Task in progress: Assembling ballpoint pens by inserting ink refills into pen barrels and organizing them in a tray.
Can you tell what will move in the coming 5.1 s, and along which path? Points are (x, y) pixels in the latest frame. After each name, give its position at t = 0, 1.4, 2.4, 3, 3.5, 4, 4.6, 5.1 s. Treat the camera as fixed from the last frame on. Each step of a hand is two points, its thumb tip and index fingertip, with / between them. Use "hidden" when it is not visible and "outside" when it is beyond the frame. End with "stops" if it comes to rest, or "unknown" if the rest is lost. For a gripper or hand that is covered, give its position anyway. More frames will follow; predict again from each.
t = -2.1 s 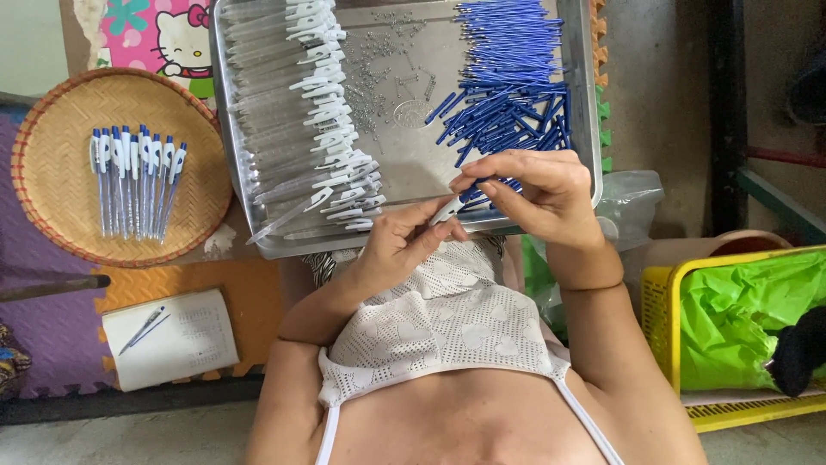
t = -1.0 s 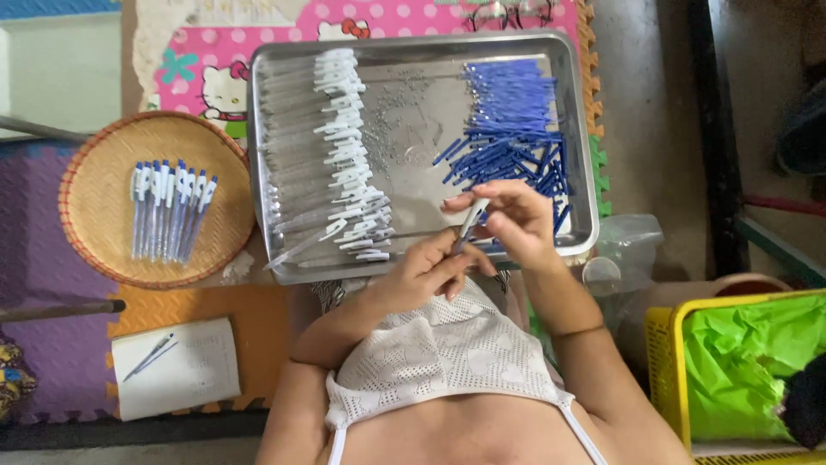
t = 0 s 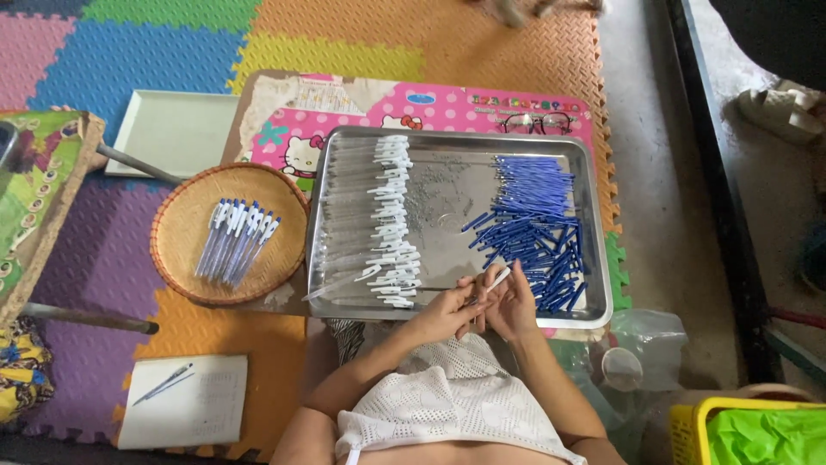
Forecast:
left hand: (480, 307)/(490, 309) (486, 310)/(492, 312) (481, 311)/(485, 314) (480, 308)/(488, 309) (485, 313)/(487, 320) (481, 309)/(488, 306) (485, 309)/(493, 301) (486, 310)/(501, 291)
right hand: (513, 263)/(490, 283) (543, 264)/(501, 301) (532, 263)/(501, 298) (506, 273)/(485, 282) (525, 269)/(489, 301) (476, 293)/(479, 275) (513, 271)/(490, 289) (507, 282)/(487, 280)

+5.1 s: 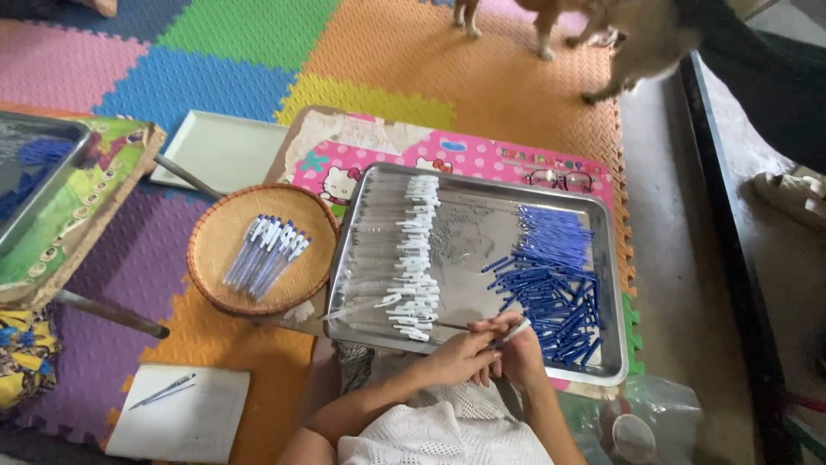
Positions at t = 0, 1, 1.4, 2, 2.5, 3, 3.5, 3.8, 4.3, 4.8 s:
clear pen with white clip and blue button: (503, 338) (507, 343) (506, 338) (276, 241) (295, 237) hidden hidden hidden hidden hidden
left hand: (495, 354)/(510, 338) (501, 355)/(509, 355) (495, 351)/(506, 349) (278, 248)/(277, 239) (321, 242)/(315, 223) (468, 262)/(463, 256) (491, 248)/(485, 241) (494, 251)/(489, 247) (489, 262)/(488, 258) (493, 258)/(498, 257)
right hand: (517, 329)/(498, 325) (539, 308)/(515, 336) (500, 330)/(500, 312) (532, 324)/(510, 294) (532, 336)/(510, 308) (520, 344)/(497, 325) (516, 345)/(492, 328) (516, 344)/(494, 327) (541, 300)/(539, 282) (573, 254)/(574, 254)

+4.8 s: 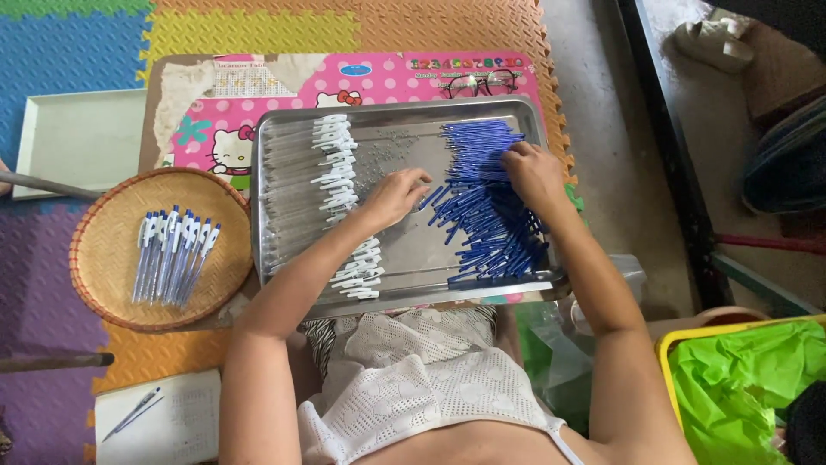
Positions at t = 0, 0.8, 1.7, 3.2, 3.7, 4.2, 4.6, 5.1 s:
clear pen barrel with white clip: hidden hidden hidden (331, 260) (385, 281) (404, 312) (415, 293) (409, 292)
thin blue ink refill: (497, 151) (485, 250) (475, 265) hidden (449, 269) (439, 293) hidden hidden
small metal spring: (425, 185) (426, 258) (430, 266) hidden (414, 276) hidden hidden hidden
left hand: (422, 188)/(428, 185) (422, 256)/(420, 246) (427, 264)/(414, 250) (345, 259)/(352, 242) (394, 284)/(409, 265) (407, 316)/(416, 296) (412, 303)/(420, 290) (411, 300)/(420, 280)
right hand: (504, 162)/(506, 162) (508, 247)/(501, 241) (499, 266)/(492, 257) unknown

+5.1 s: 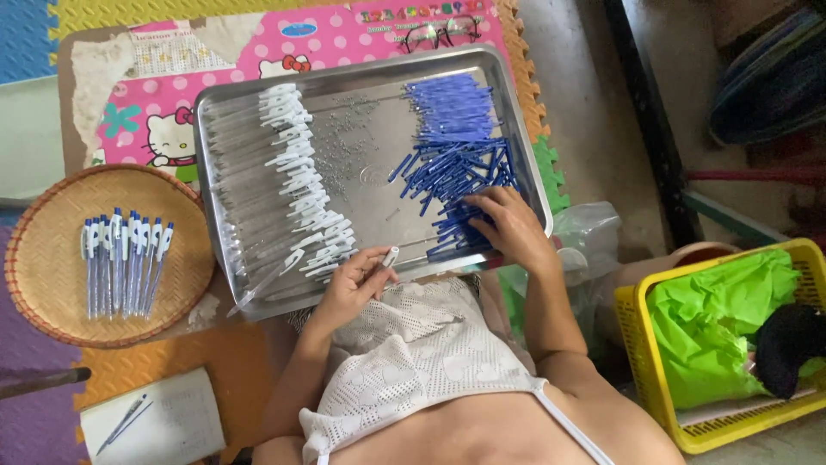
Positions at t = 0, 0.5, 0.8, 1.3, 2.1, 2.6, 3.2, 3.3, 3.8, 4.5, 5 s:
clear pen barrel with white clip: (385, 262) (382, 257) (391, 265) (391, 258) (404, 268) (404, 265) (420, 268) (421, 266) (426, 269) (411, 242) (411, 240)
dark blue pen plunger: hidden (470, 228) (432, 262) (437, 236) (437, 242) (430, 242) (441, 246) (440, 245) (437, 236) (429, 218) (425, 215)
left hand: (388, 270)/(394, 248) (390, 269)/(392, 246) (409, 272)/(409, 261) (396, 266)/(403, 254) (402, 274)/(409, 252) (404, 279)/(408, 252) (413, 283)/(421, 262) (412, 284)/(419, 263) (416, 289)/(426, 267) (405, 271)/(422, 239) (405, 273)/(422, 239)
right hand: (469, 222)/(465, 200) (466, 231)/(468, 227) (433, 270)/(433, 264) (458, 225)/(449, 220) (439, 244)/(447, 219) (425, 249)/(426, 228) (449, 244)/(443, 238) (445, 244)/(444, 241) (448, 248)/(447, 245) (436, 209)/(431, 207) (429, 210)/(428, 203)

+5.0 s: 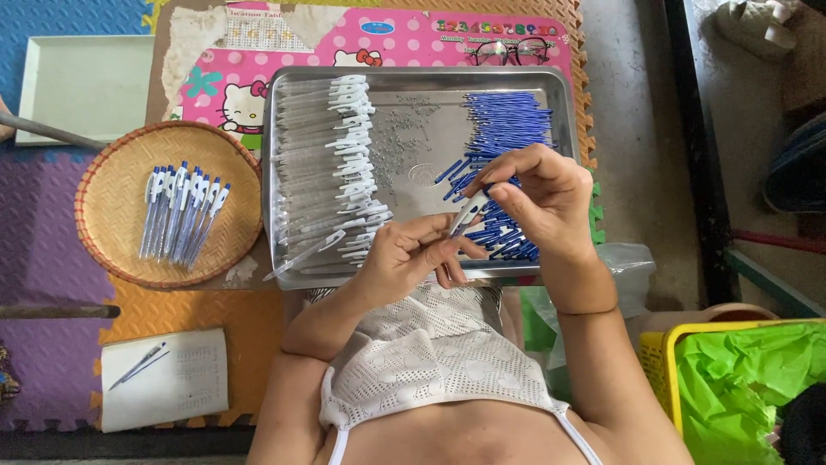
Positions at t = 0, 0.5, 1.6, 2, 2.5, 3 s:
clear pen barrel with white clip: (465, 216) (465, 213) (453, 222) (458, 232) stops
dark blue pen plunger: (485, 192) hidden (472, 207) hidden hidden hidden
left hand: (452, 247)/(473, 219) (454, 240)/(471, 211) (438, 246)/(446, 235) (440, 251)/(442, 261) stops
right hand: (490, 187)/(489, 182) (488, 182)/(493, 176) (431, 228)/(428, 209) (494, 208)/(459, 240) (484, 212)/(454, 219) (446, 232)/(446, 219)

